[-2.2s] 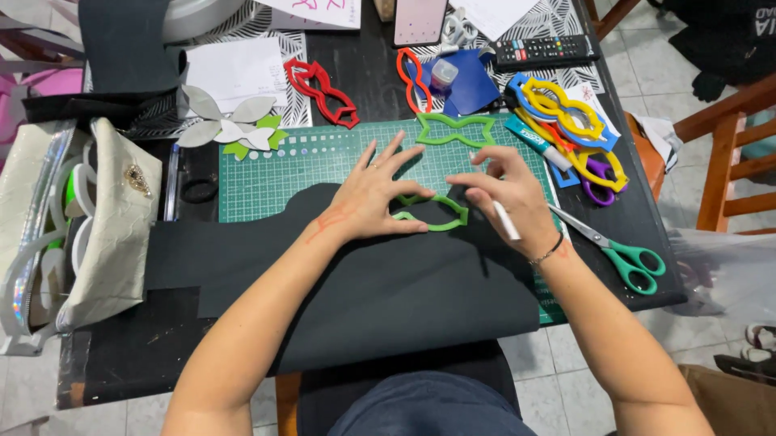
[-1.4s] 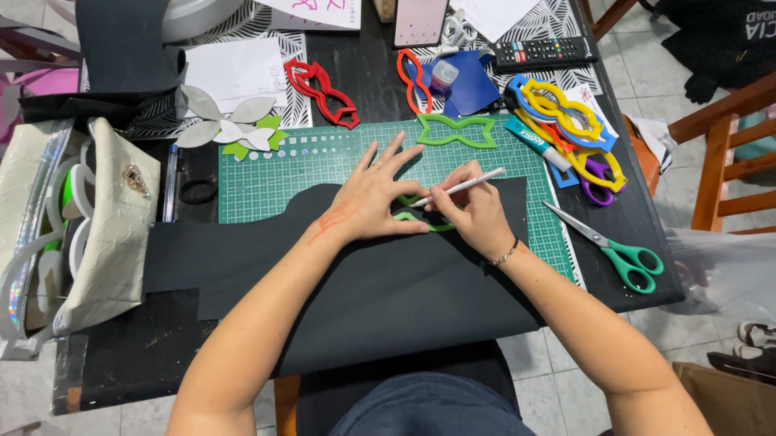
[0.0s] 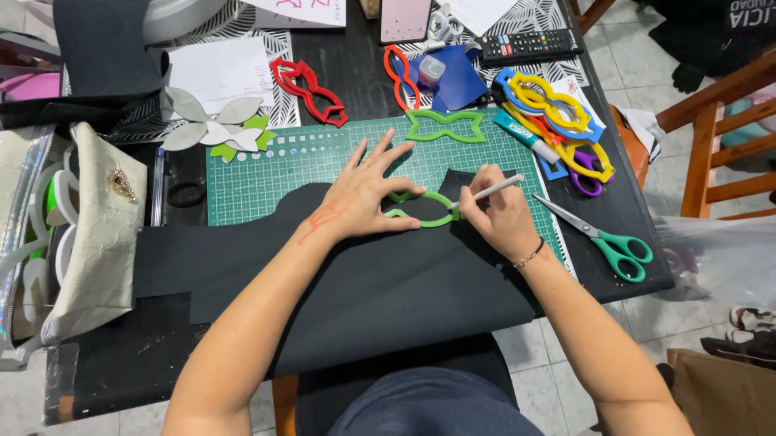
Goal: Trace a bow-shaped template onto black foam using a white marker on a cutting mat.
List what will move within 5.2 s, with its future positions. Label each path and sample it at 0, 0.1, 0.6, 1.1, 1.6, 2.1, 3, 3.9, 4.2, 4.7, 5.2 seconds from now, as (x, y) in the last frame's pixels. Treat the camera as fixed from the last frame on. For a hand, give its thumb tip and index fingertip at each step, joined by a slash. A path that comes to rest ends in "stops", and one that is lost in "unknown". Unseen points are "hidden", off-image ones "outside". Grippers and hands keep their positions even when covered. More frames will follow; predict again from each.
green double-loop bow template: (399, 208) (398, 208) (398, 207) (399, 207) (396, 208) (395, 208) (397, 207) (398, 204) (343, 225) (288, 217) (286, 211)
white marker pen: (487, 191) (487, 194) (488, 193) (491, 191) (448, 190) (435, 186) (475, 174) (487, 204) (430, 209) (374, 181) (371, 178)
left hand: (420, 228)/(420, 192) (419, 228)/(420, 194) (420, 227)/(420, 193) (420, 227)/(420, 192) (419, 228)/(420, 193) (418, 227)/(412, 195) (420, 227)/(421, 192) (295, 253)/(285, 212) (281, 270)/(265, 228) (267, 257)/(237, 220) (254, 244)/(226, 219)
right hand: (462, 189)/(477, 195) (459, 190)/(474, 199) (462, 190)/(475, 198) (464, 189)/(478, 198) (420, 194)/(437, 198) (408, 189)/(424, 191) (451, 185)/(465, 186) (458, 217)/(457, 197) (403, 229)/(403, 209) (351, 199)/(347, 183) (348, 197)/(343, 179)

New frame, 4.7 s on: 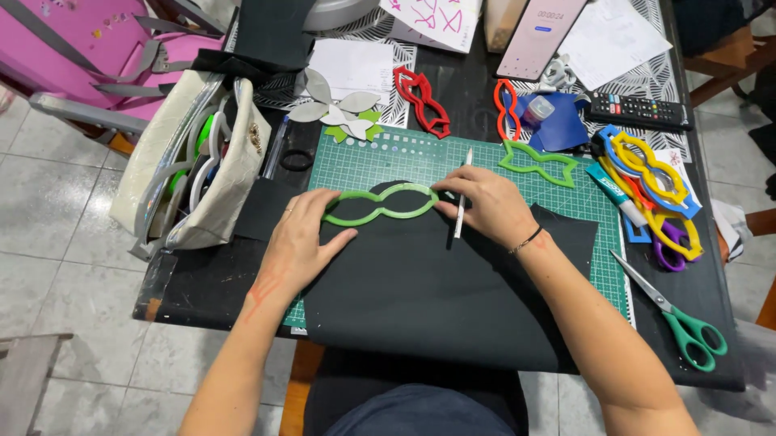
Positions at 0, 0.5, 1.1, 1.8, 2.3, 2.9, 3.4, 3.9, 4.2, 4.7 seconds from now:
left hand: (353, 234)/(339, 194) (343, 221)/(328, 191) (348, 229)/(331, 201) (349, 232)/(334, 203) (352, 229)/(334, 201) (352, 228)/(332, 201) (345, 225)/(325, 198) (352, 226)/(332, 201) stops

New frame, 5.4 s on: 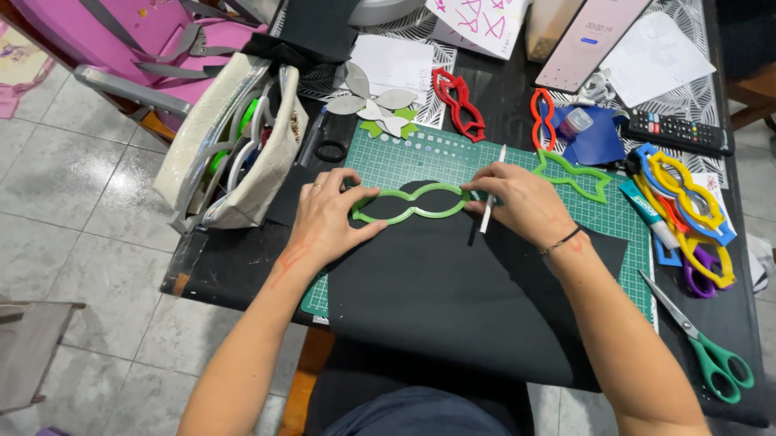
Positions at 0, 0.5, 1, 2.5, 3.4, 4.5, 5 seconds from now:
white marker pen: (492, 191) (412, 166) (401, 184) (401, 185) (434, 167) (443, 165) (446, 168)
right hand: (465, 206)/(469, 191) (388, 184)/(395, 172) (371, 191)/(389, 189) (369, 195)/(383, 196) (407, 181)/(418, 179) (420, 173)/(430, 174) (421, 174)/(431, 177)

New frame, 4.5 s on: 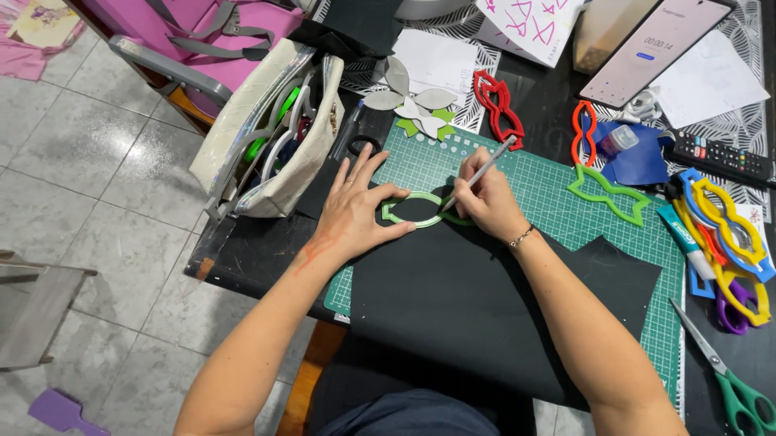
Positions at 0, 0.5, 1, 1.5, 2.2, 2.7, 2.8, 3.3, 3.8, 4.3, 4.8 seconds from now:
white marker pen: (480, 173) (482, 176) (445, 182) (441, 191) (462, 186) (467, 189) (478, 189) (484, 195) (489, 192) (499, 187) (510, 203)
right hand: (455, 179)/(466, 181) (456, 180)/(466, 184) (411, 197)/(420, 185) (405, 198)/(421, 196) (430, 187)/(442, 190) (434, 189)/(447, 194) (446, 187)/(459, 193) (452, 191)/(464, 198) (456, 189)/(469, 196) (461, 186)/(474, 191) (477, 225)/(479, 192)

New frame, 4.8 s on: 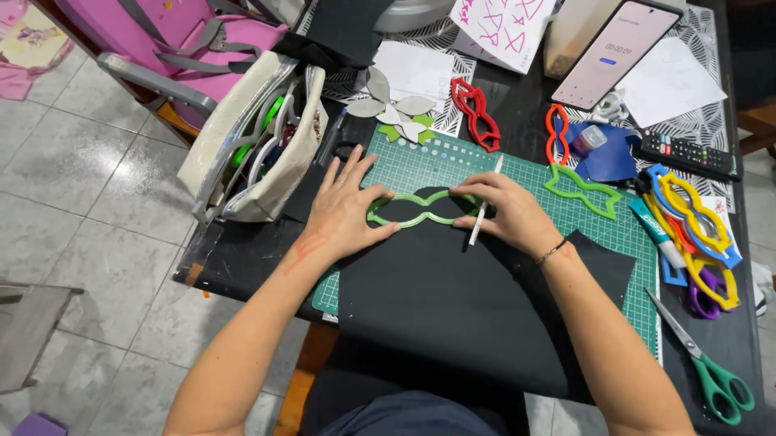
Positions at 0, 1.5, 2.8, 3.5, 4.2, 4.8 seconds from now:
white marker pen: (486, 201) (477, 188) (473, 190) (498, 180) (513, 186) (510, 189)
left hand: (398, 231)/(389, 196) (444, 223)/(440, 192) stops
right hand: (456, 223)/(457, 192) (445, 190)/(462, 189) (436, 195)/(451, 195) (462, 182)/(476, 186) (485, 185)/(498, 190) (485, 190)/(497, 193)

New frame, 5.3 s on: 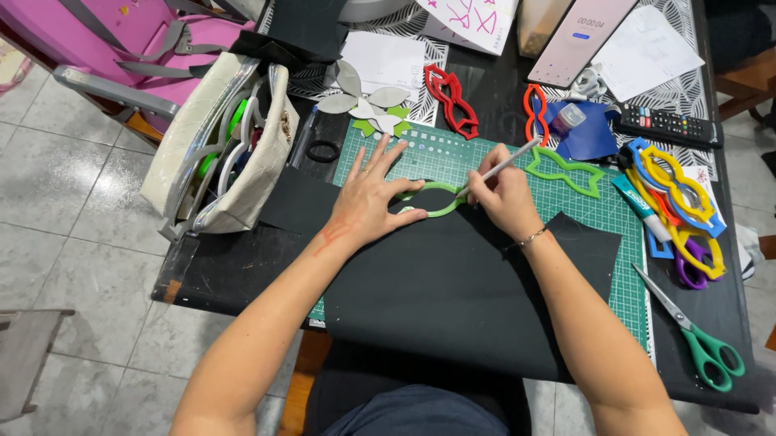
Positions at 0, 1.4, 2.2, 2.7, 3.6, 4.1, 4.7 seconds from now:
green double-loop bow template: (404, 201) (402, 200) (404, 200) (419, 189) (470, 239) (495, 374) (545, 292)
white marker pen: (498, 167) (460, 178) (531, 145) (719, 164) (668, 404) (596, 386) (627, 309)
left hand: (427, 216)/(421, 185) (426, 217)/(421, 184) (428, 221)/(421, 184) (424, 202)/(418, 163) (445, 238)/(449, 236) (473, 365)/(478, 359) (453, 344)/(454, 302)
right hand: (466, 172)/(476, 178) (426, 186)/(441, 189) (494, 146)/(509, 144) (678, 139)/(702, 147) (632, 366)/(629, 351) (531, 374)/(543, 354) (563, 310)/(580, 273)

